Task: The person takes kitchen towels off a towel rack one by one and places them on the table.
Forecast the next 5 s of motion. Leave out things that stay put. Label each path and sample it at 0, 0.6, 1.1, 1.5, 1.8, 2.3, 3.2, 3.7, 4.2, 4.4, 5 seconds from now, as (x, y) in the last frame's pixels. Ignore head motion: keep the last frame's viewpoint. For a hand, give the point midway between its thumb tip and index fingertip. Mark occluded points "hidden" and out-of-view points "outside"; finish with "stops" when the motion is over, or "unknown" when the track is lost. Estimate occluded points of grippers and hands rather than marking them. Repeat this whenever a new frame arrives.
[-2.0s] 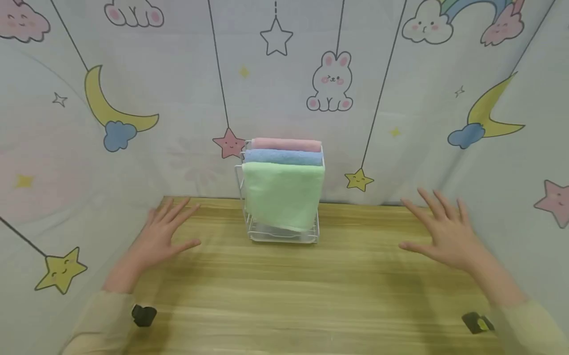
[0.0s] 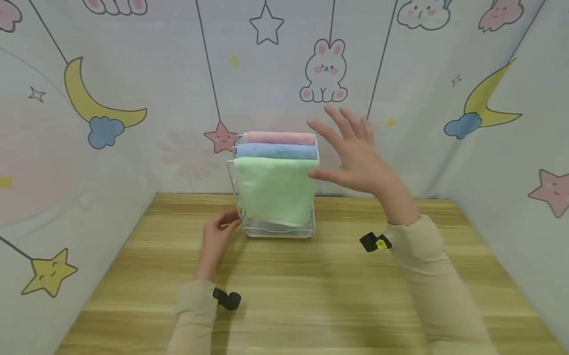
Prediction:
green towel: (276, 189) (276, 189) (276, 189) (276, 189) (276, 189) (275, 191) (275, 187) (277, 160) (292, 116) (311, 114) (393, 161)
right hand: (306, 151) (284, 156) (275, 162) (272, 166) (273, 167) (276, 167) (274, 157) (278, 125) (302, 69) (322, 61) (402, 116)

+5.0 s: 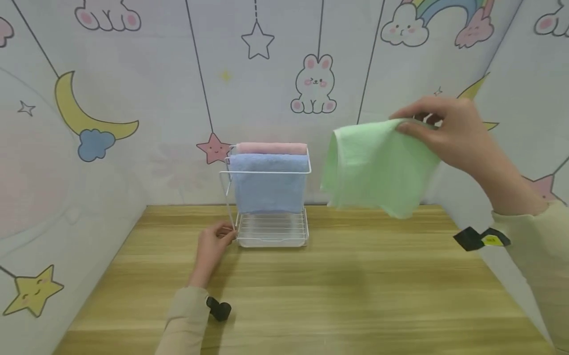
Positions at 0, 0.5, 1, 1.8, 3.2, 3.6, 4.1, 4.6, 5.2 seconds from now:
green towel: (380, 168) (364, 210) (353, 241) (345, 234) stops
right hand: (387, 125) (361, 181) (350, 213) (338, 201) (337, 205) (337, 208) (336, 204) (332, 170) (307, 141)

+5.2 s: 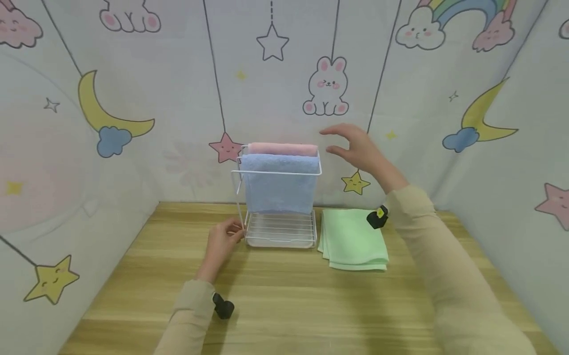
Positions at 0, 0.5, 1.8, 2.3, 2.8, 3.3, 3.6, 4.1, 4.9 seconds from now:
blue towel: (279, 183) (279, 183) (279, 183) (280, 184) (280, 183) (280, 181) (280, 174) (282, 144) (342, 123)
right hand: (318, 143) (290, 144) (279, 161) (279, 159) (279, 158) (279, 155) (281, 146) (288, 111) (349, 81)

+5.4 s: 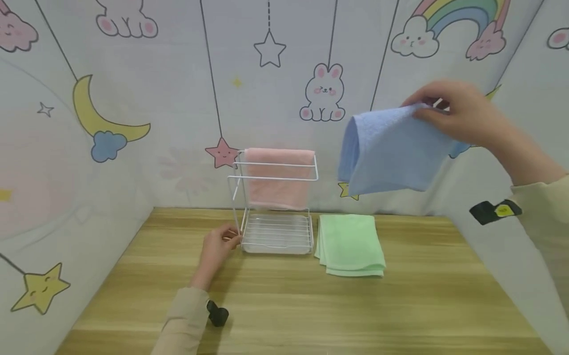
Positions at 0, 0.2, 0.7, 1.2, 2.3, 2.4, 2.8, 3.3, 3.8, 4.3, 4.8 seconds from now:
blue towel: (395, 151) (415, 162) (432, 202) (433, 238) (430, 253) (429, 253) (421, 250) (419, 250) (417, 250) (413, 251) (411, 251)
right hand: (402, 112) (423, 125) (435, 171) (432, 212) (425, 222) (422, 221) (412, 219) (408, 220) (407, 221) (405, 223) (399, 225)

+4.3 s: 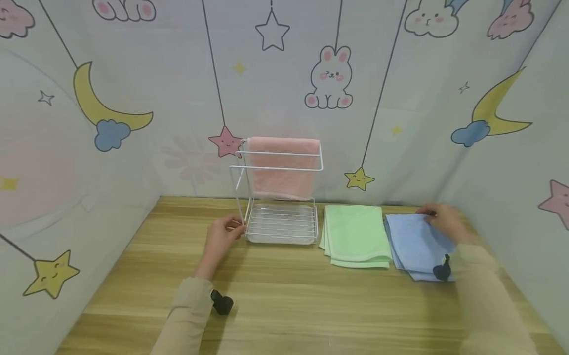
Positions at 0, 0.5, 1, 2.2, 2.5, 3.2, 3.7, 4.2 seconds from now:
right hand: (414, 215) (408, 217) (405, 219) (400, 214) (400, 215) (381, 160) (340, 122) (296, 119)

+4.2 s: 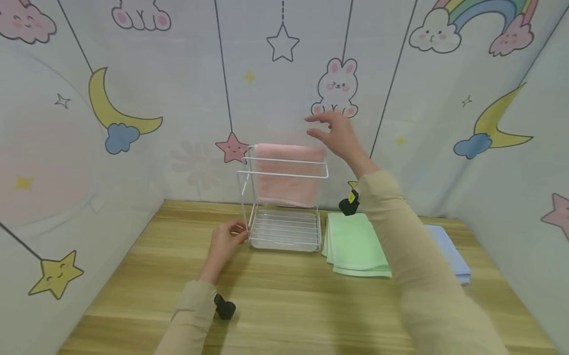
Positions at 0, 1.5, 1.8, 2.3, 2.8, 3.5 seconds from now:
pink towel: (289, 175) (288, 175) (289, 175) (288, 173) (291, 144) (328, 104)
right hand: (302, 127) (284, 150) (284, 147) (284, 141) (290, 109) (334, 55)

